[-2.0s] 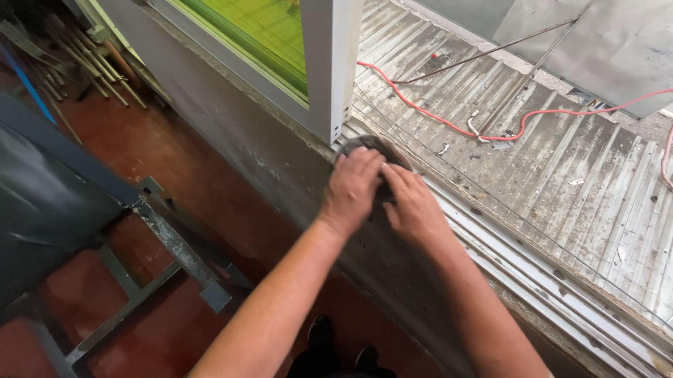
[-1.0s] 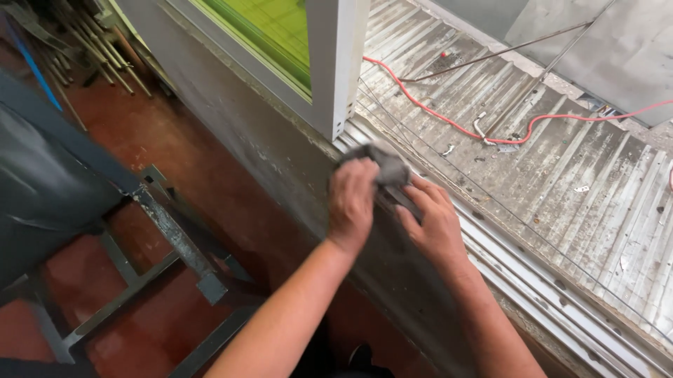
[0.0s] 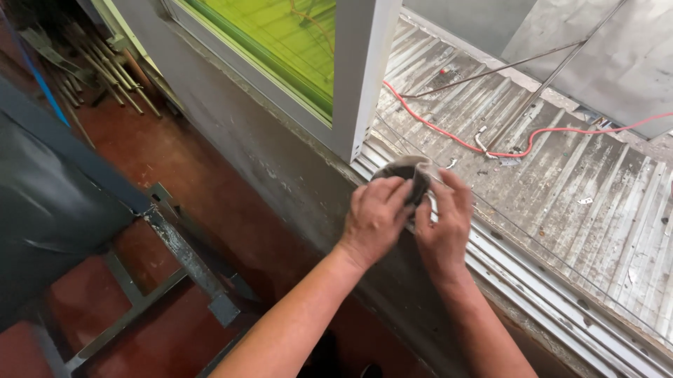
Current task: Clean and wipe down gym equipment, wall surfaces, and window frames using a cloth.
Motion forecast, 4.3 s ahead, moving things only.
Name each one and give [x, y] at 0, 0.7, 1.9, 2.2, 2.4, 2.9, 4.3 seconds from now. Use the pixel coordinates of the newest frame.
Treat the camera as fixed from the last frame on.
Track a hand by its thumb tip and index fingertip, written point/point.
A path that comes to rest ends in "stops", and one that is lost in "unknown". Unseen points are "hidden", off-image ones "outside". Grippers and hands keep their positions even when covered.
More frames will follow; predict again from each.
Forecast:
round grey-beige cloth: [408, 185] [427, 192] [533, 269] [543, 272] [548, 279] [635, 342] outside
left hand: [400, 200]/[406, 176] [422, 220]/[427, 177] [489, 305]/[505, 225] [494, 306]/[509, 227] [491, 306]/[515, 235] [508, 340]/[516, 254] outside
right hand: [423, 200]/[430, 179] [446, 221]/[436, 195] [536, 293]/[527, 259] [522, 301]/[522, 260] [531, 308]/[530, 266] [591, 348]/[618, 319] outside

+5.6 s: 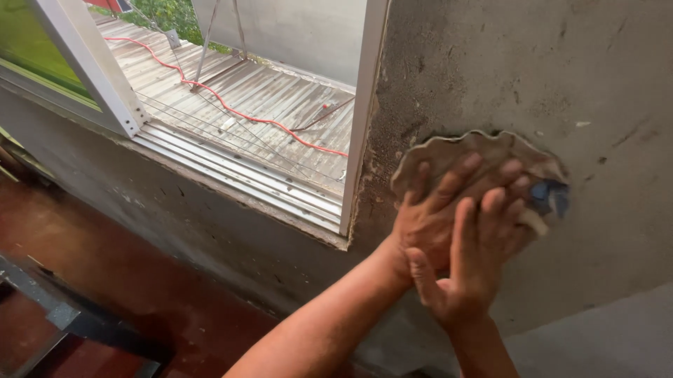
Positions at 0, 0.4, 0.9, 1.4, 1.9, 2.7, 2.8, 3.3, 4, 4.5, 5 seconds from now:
round grey-beige cloth: [478, 184] [436, 107] [422, 170] [461, 225] [537, 251] [565, 167] [531, 164] [387, 169] [330, 225] [310, 223] [287, 209]
left hand: [523, 230]/[525, 175] [455, 203]/[454, 145] [453, 213]/[451, 162] [488, 264]/[494, 228] [566, 287]/[588, 256] [581, 231]/[603, 177] [550, 219]/[567, 169] [406, 208]/[404, 171] [340, 245]/[345, 222] [322, 250]/[326, 221] [295, 227]/[296, 204]
right hand: [419, 247]/[478, 197] [370, 205]/[424, 131] [372, 245]/[414, 190] [419, 283]/[464, 244] [500, 312]/[568, 272] [483, 246]/[553, 191] [461, 236]/[528, 187] [342, 232]/[373, 185] [305, 275]/[324, 233] [294, 270]/[317, 225] [277, 245]/[290, 205]

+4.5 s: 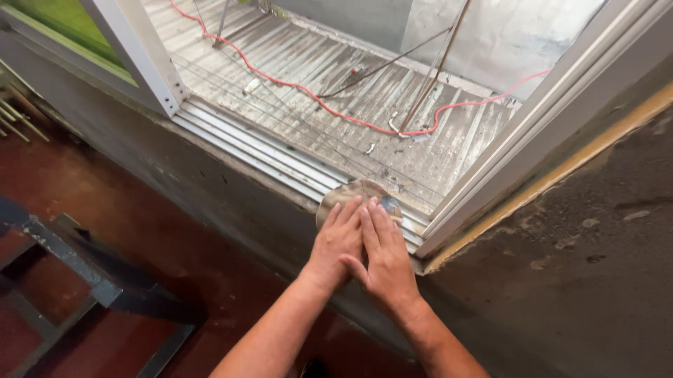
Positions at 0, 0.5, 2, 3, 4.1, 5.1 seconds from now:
round grey-beige cloth: [357, 206] [330, 187] [311, 185] [301, 172] [274, 161] [241, 150]
left hand: [367, 236]/[374, 204] [337, 207]/[339, 181] [330, 189]/[324, 165] [315, 190]/[306, 166] [296, 186]/[277, 156] [275, 166]/[239, 143]
right hand: [339, 258]/[367, 210] [320, 228]/[335, 184] [320, 193]/[320, 178] [314, 188]/[309, 171] [277, 173]/[276, 146] [238, 158]/[233, 131]

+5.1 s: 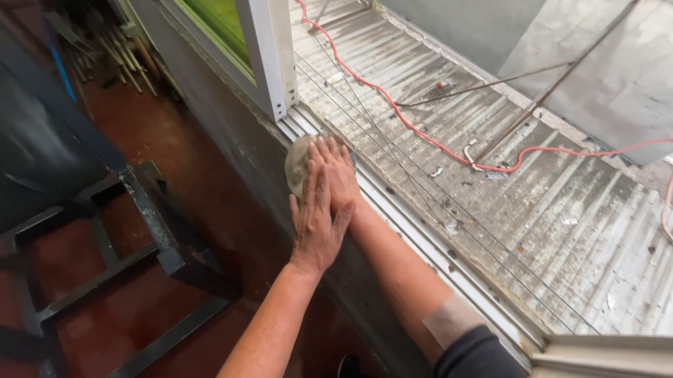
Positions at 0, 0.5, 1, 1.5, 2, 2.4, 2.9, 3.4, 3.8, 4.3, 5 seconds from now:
round grey-beige cloth: [318, 165] [296, 127] [276, 119] [275, 120] [286, 130] [300, 133] [308, 141] [329, 134] [367, 173] [360, 175] [312, 165]
left hand: [350, 200]/[320, 162] [313, 157]/[289, 128] [283, 140]/[267, 110] [277, 141]/[270, 113] [280, 146]/[280, 119] [299, 155]/[299, 127] [308, 162]/[309, 132] [326, 139]/[329, 113] [349, 152]/[355, 130] [350, 191]/[355, 155] [346, 188]/[349, 151]
right hand: [310, 168]/[313, 139] [291, 133]/[291, 107] [280, 131]/[284, 106] [283, 128]/[286, 107] [293, 137]/[297, 117] [304, 143]/[309, 122] [316, 150]/[320, 129] [342, 135]/[343, 120] [377, 171]/[380, 161] [358, 179]/[363, 168] [322, 186]/[333, 165]

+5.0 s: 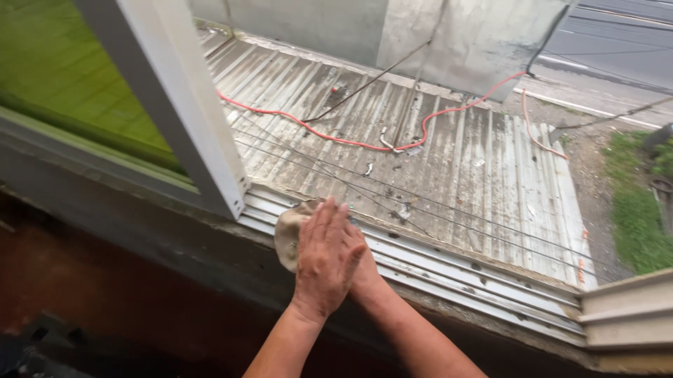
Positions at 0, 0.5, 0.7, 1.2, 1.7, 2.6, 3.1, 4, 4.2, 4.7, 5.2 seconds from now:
round grey-beige cloth: [307, 233] [382, 236] [394, 240] [403, 242] [433, 248] [407, 240] [402, 236] [392, 245] [464, 275] [435, 265] [373, 248]
left hand: [368, 246]/[345, 204] [407, 267]/[387, 226] [420, 267]/[401, 235] [430, 257]/[410, 230] [447, 268]/[450, 246] [424, 244]/[419, 238] [416, 247]/[412, 238] [409, 248]/[406, 239] [473, 284]/[477, 272] [431, 276]/[440, 262] [382, 258]/[385, 244]
right hand: [320, 245]/[320, 219] [374, 258]/[381, 231] [398, 265]/[401, 238] [449, 272]/[444, 249] [457, 273]/[459, 248] [479, 283]/[483, 255] [488, 287]/[490, 253] [501, 291]/[494, 254] [492, 293]/[484, 256] [459, 276]/[462, 252] [437, 273]/[442, 251]

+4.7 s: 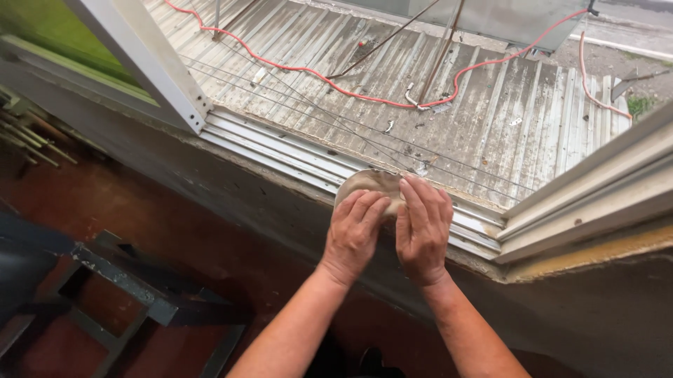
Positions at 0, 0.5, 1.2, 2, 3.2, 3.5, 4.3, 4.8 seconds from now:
round grey-beige cloth: [373, 195] [317, 178] [226, 140] [129, 86] [119, 10] [175, 88] [148, 31] [182, 52]
left hand: [372, 207]/[377, 193] [326, 188]/[327, 174] [223, 160]/[221, 138] [160, 102]/[122, 77] [161, 38]/[115, 5] [198, 99]/[168, 77] [171, 66]/[146, 33] [198, 93]/[184, 66]
right hand: [396, 207]/[399, 183] [374, 202]/[379, 181] [246, 165]/[244, 141] [177, 119]/[167, 79] [200, 121]/[206, 69] [190, 110]/[193, 57] [191, 104]/[200, 50] [189, 81]/[192, 22]

